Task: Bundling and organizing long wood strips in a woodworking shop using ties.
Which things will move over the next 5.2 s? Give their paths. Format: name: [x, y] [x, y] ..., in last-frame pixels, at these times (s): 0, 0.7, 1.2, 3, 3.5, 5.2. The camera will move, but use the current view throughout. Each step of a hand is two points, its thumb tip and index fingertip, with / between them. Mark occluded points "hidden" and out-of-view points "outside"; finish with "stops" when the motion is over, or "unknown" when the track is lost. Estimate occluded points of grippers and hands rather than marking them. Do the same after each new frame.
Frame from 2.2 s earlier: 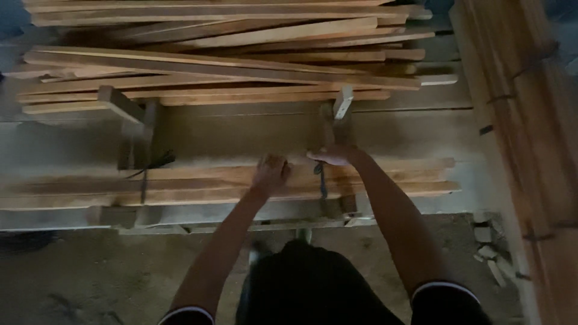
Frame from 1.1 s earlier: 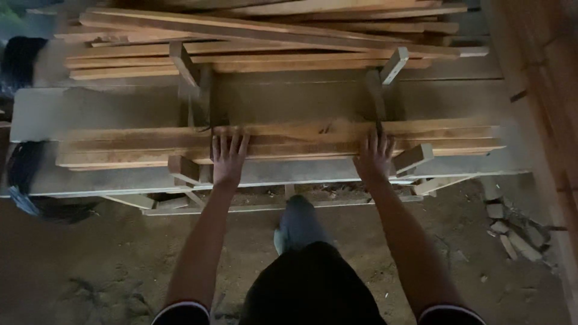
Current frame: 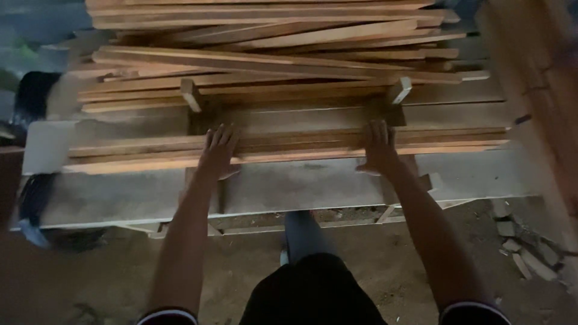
tied bundle of long wood strips: [302, 145] [306, 149] [307, 143] [292, 155] [275, 152] [280, 148]
left hand: [241, 170]/[237, 136] [288, 160]/[289, 132] [284, 153]/[284, 129] [335, 163]/[324, 142] [328, 164]/[313, 140] [353, 136]/[349, 133]
right hand: [357, 171]/[370, 125] [292, 175]/[294, 136] [348, 154]/[352, 127] [334, 151]/[341, 145] [418, 151]/[419, 136] [441, 143]/[442, 137]

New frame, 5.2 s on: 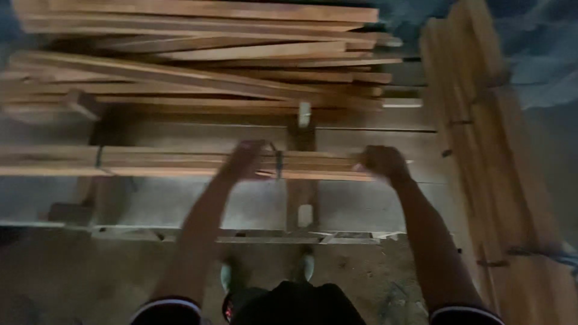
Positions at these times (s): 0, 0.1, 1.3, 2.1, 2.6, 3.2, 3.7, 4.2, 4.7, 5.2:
tied bundle of long wood strips: [190, 162] [188, 164] [209, 157] [213, 152] [208, 150] [196, 154] [200, 153] [191, 152] [215, 154] [229, 154]
left hand: [268, 154]/[266, 150] [230, 176]/[220, 142] [189, 170]/[179, 140] [186, 157]/[176, 141] [152, 166]/[154, 134] [69, 170]/[64, 148] [81, 177]/[74, 147] [71, 165]/[65, 143] [42, 155]/[62, 153] [51, 166]/[64, 157]
right hand: [363, 164]/[368, 159] [373, 150]/[377, 151] [236, 171]/[252, 149] [250, 164]/[257, 141] [196, 161]/[206, 145] [105, 172]/[128, 146] [128, 173]/[145, 144] [130, 169]/[144, 138] [129, 172]/[145, 146] [59, 176]/[87, 147]

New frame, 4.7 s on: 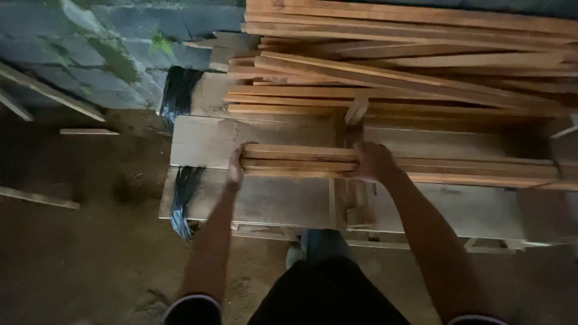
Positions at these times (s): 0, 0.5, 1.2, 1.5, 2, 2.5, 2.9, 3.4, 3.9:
tied bundle of long wood strips: [461, 172] [467, 172] [473, 177] [471, 173] [469, 172] [459, 187] [444, 183] [430, 177] [428, 177]
left hand: [239, 149]/[247, 147] [231, 159]/[240, 151] [233, 154]/[244, 151] [236, 141]/[251, 141] [276, 142]/[270, 148] [275, 154]/[268, 151] [376, 182]/[357, 160] [386, 187]/[380, 158] [393, 186]/[375, 159]
right hand: [344, 177]/[354, 152] [275, 174]/[292, 146] [272, 172]/[294, 147] [278, 173]/[292, 147] [282, 173]/[287, 141] [341, 182]/[336, 146] [414, 191]/[419, 159] [456, 195]/[466, 162] [451, 193]/[476, 162]

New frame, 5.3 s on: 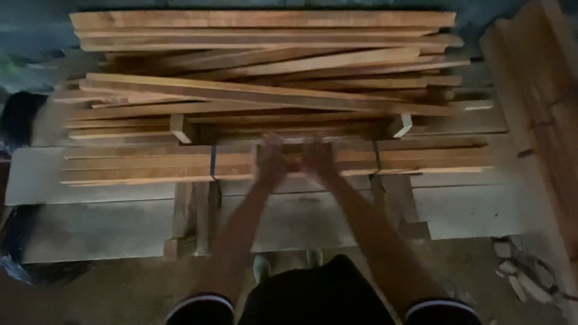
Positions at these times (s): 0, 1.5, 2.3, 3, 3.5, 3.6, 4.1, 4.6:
tied bundle of long wood strips: [296, 163] [305, 153] [305, 143] [304, 139] [301, 138] [302, 137] [307, 143] [308, 149]
left hand: [282, 154]/[276, 136] [246, 164]/[255, 140] [254, 140]/[249, 129] [293, 135]/[295, 120] [246, 149]/[247, 121] [249, 147]/[248, 122] [264, 156]/[261, 127] [267, 162]/[258, 136]
right hand: [301, 159]/[308, 139] [361, 156]/[352, 139] [359, 152]/[360, 127] [307, 148]/[301, 120] [361, 151]/[359, 117] [356, 153]/[360, 119] [354, 155]/[357, 131] [357, 160]/[360, 134]

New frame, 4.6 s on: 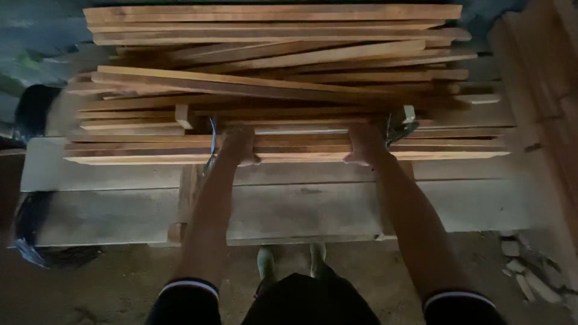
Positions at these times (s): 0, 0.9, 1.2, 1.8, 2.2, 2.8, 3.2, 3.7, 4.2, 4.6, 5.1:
tied bundle of long wood strips: [299, 148] [302, 180] [304, 181] [302, 159] [299, 162] [298, 149] [298, 150] [301, 152] [293, 147] [293, 158] [299, 154]
left hand: [259, 162]/[250, 136] [262, 195]/[254, 169] [261, 197]/[254, 167] [261, 159]/[250, 142] [259, 161]/[247, 148] [263, 149]/[250, 136] [261, 150]/[250, 136] [267, 154]/[261, 144] [255, 155]/[259, 165] [240, 152]/[249, 164] [227, 138]/[229, 142]
right hand: [347, 159]/[350, 133] [349, 193]/[358, 170] [348, 191]/[354, 165] [343, 160]/[353, 134] [340, 156]/[348, 142] [335, 146]/[343, 129] [336, 148]/[346, 131] [329, 135]/[343, 142] [309, 116]/[316, 128] [310, 142]/[325, 153] [335, 158]/[360, 150]

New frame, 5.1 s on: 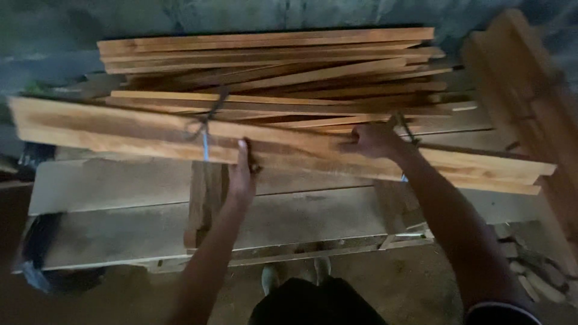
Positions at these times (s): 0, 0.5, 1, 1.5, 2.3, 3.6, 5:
tied bundle of long wood strips: [305, 152] [334, 147] [379, 152] [455, 166] [505, 200] [503, 185] [500, 183]
left hand: [241, 137]/[240, 147] [260, 129]/[259, 129] [311, 118]/[305, 129] [403, 115]/[382, 120] [485, 135]/[443, 132] [504, 136]/[463, 126] [497, 160]/[460, 133]
right hand: [338, 153]/[359, 146] [363, 169]/[397, 139] [405, 186]/[442, 168] [476, 209]/[521, 203] [513, 241]/[549, 249] [497, 222]/[532, 229] [499, 213]/[539, 203]

